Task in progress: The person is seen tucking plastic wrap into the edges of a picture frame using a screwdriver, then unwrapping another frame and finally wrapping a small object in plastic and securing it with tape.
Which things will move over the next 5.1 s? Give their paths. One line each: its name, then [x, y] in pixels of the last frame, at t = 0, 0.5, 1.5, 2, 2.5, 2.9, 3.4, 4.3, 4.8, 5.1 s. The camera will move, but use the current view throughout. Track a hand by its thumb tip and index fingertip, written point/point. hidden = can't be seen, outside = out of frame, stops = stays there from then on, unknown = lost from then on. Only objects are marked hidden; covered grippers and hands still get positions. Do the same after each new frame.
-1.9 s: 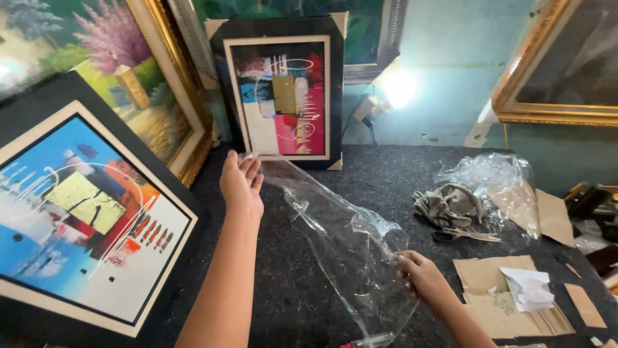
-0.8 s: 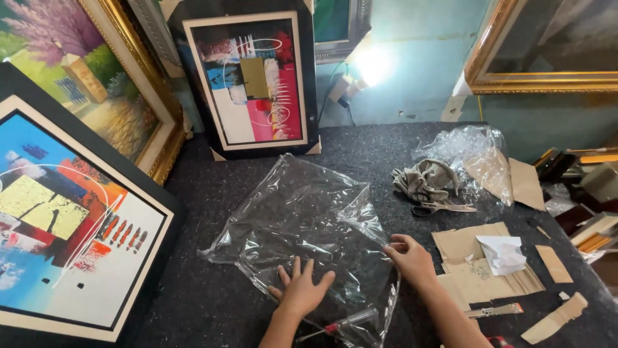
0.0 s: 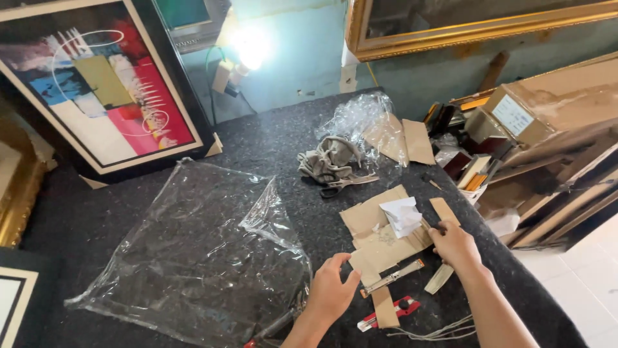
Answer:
large creased cardboard sheet: [383, 230] [384, 225] [242, 216] [217, 229] [248, 224] [375, 199] [388, 207] stops
white paper scraps: [402, 216] [397, 211] [231, 234] [184, 272] stops
small pale cardboard piece: [364, 268] [364, 268] [364, 268] [364, 268] [364, 268] [364, 268] [358, 253] [447, 198] [295, 237] [211, 244]
small brown cardboard strip: [384, 306] [384, 306] [384, 306] [384, 306] [384, 306] [384, 306] [386, 302] [358, 231] [278, 251] [237, 265]
small tan cardboard rectangle: [443, 210] [443, 210] [443, 210] [443, 210] [443, 210] [443, 210] [443, 210] [358, 223] [298, 232] [233, 240]
left hand: [359, 268]/[350, 254] [372, 262]/[359, 243] [209, 301]/[195, 286] [198, 325]/[183, 304] [233, 318]/[222, 292] [297, 299]/[287, 274] [406, 305]/[372, 296] [352, 240]/[357, 239] [281, 276]/[288, 274] [184, 321]/[191, 312]
right hand: [433, 230]/[438, 226] [426, 225]/[421, 221] [272, 220]/[269, 205] [249, 241]/[243, 229] [287, 247]/[290, 235] [423, 217]/[426, 204] [357, 264]/[361, 254] [440, 208]/[454, 209] [284, 248]/[293, 234] [243, 247]/[262, 218]

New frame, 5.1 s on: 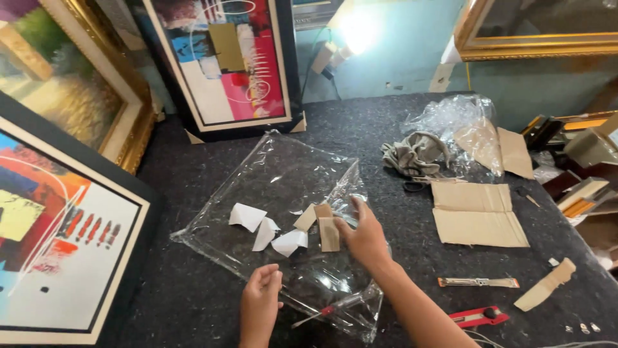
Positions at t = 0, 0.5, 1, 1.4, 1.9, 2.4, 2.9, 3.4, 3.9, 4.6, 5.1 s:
clear plastic sheet: [280, 227] [280, 227] [280, 227] [280, 227] [291, 226] [287, 203] [286, 204] [283, 206] [276, 208] stops
white paper scraps: [266, 232] [266, 231] [294, 229] [320, 212] [307, 230] [307, 230] [307, 216] [313, 223] [298, 230] [304, 228] [305, 233]
left hand: [277, 273]/[279, 268] [254, 231]/[239, 221] [294, 219]/[275, 204] [321, 221]/[306, 205] [350, 326]/[351, 314] [300, 203]/[304, 201] [346, 249]/[322, 215] [348, 278]/[324, 236] [284, 289]/[269, 270] [312, 235]/[318, 217] [328, 269]/[298, 241]
right hand: [335, 219]/[354, 197] [346, 251]/[350, 231] [353, 250]/[352, 237] [355, 248]/[353, 236] [386, 235]/[378, 228] [391, 242]/[384, 235] [376, 249]/[387, 225] [340, 244]/[332, 225] [295, 259]/[291, 229] [313, 243]/[312, 251] [308, 216]/[316, 236]

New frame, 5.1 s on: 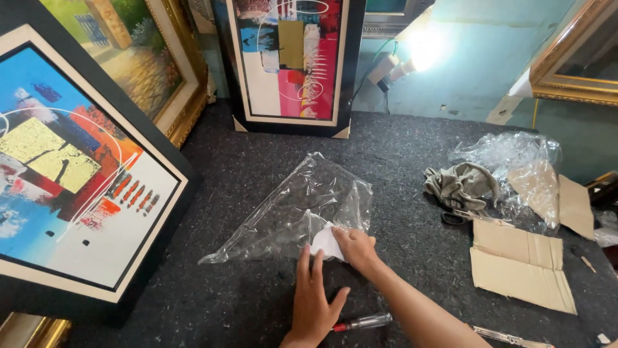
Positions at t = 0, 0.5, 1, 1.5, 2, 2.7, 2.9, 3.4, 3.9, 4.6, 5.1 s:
clear plastic sheet: [304, 213] [322, 206] [327, 210] [328, 211] [322, 210] [326, 212] [325, 214] [322, 211] [340, 206] [343, 210] [332, 209]
white paper scraps: [328, 242] [347, 242] hidden hidden hidden hidden hidden [316, 250] hidden hidden hidden
left hand: [347, 285]/[322, 251] [362, 261]/[344, 221] [345, 250]/[335, 249] [346, 248]/[337, 242] [346, 251]/[335, 245] [332, 234]/[324, 259] [330, 238]/[326, 261] [270, 242]/[247, 235] [344, 264]/[331, 227] [348, 241]/[337, 251] [342, 244]/[335, 250]
right hand: [336, 226]/[339, 248] [352, 219]/[349, 221] [364, 260]/[364, 248] [350, 268]/[352, 246] [349, 268]/[350, 247] [339, 273]/[336, 250] [335, 263]/[334, 252] [328, 237]/[336, 247] [331, 235]/[339, 247] [371, 228]/[395, 225] [352, 225]/[370, 216]

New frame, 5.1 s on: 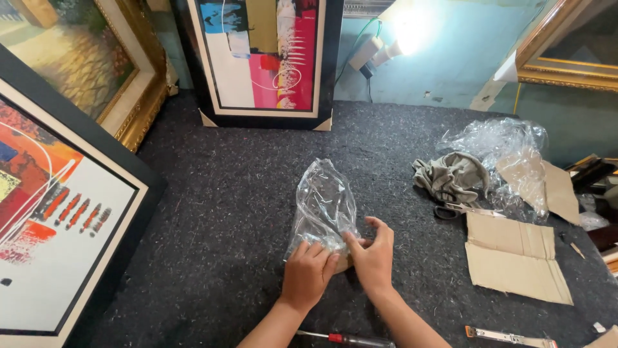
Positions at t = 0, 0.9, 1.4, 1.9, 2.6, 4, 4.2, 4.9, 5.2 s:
clear plastic sheet: [323, 215] [331, 200] [326, 208] [323, 208] [321, 212] [331, 186] [330, 186] [322, 182] [332, 202]
white paper scraps: hidden [330, 237] [322, 226] [320, 221] [321, 233] hidden hidden hidden hidden
left hand: [337, 254]/[329, 261] [329, 207]/[323, 202] [307, 210]/[299, 215] [282, 221]/[280, 222] [309, 211]/[290, 210] [337, 189]/[321, 183] [324, 182]/[315, 182] [328, 192]/[320, 188] [321, 200]/[322, 203]
right hand: [347, 232]/[365, 220] [321, 246]/[333, 222] [322, 232]/[341, 218] [321, 223]/[341, 218] [326, 240]/[333, 220] [324, 213]/[335, 180] [324, 205]/[334, 181] [329, 174]/[337, 185] [331, 229]/[339, 200]

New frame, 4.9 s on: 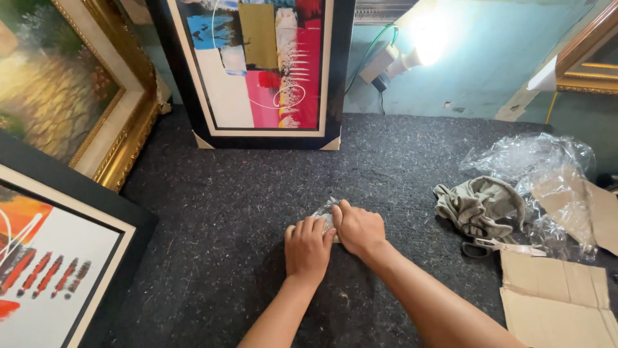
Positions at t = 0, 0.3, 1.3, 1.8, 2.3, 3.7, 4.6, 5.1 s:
clear plastic sheet: [326, 217] [339, 244] [339, 248] [331, 257] [329, 247] [383, 252] [384, 257] [361, 275]
left hand: [334, 230]/[325, 224] [326, 241]/[327, 243] [331, 256]/[333, 259] [326, 252]/[331, 256] [351, 271]/[338, 252] [391, 260]/[374, 251] [389, 266]/[367, 260] [360, 260]/[361, 256]
right hand: [335, 208]/[344, 219] [339, 277]/[347, 243] [334, 276]/[338, 272] [331, 227]/[336, 245] [340, 225]/[342, 213] [384, 221]/[401, 230] [390, 270]/[388, 270] [383, 304]/[374, 284]

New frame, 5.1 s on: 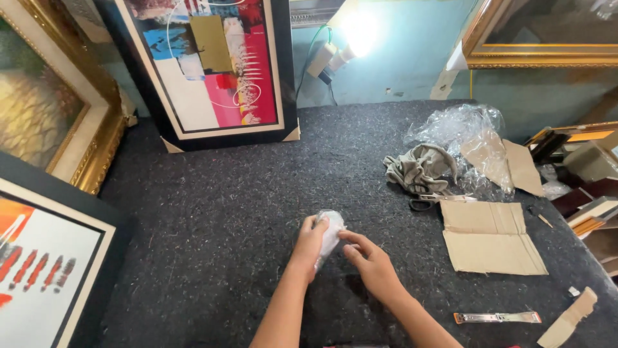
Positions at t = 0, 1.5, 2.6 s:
left hand: [325, 220]/[327, 218] [338, 263]/[353, 257] [403, 282]/[406, 273]
right hand: [347, 250]/[338, 237] [506, 278]/[431, 243] [452, 247]/[419, 248]

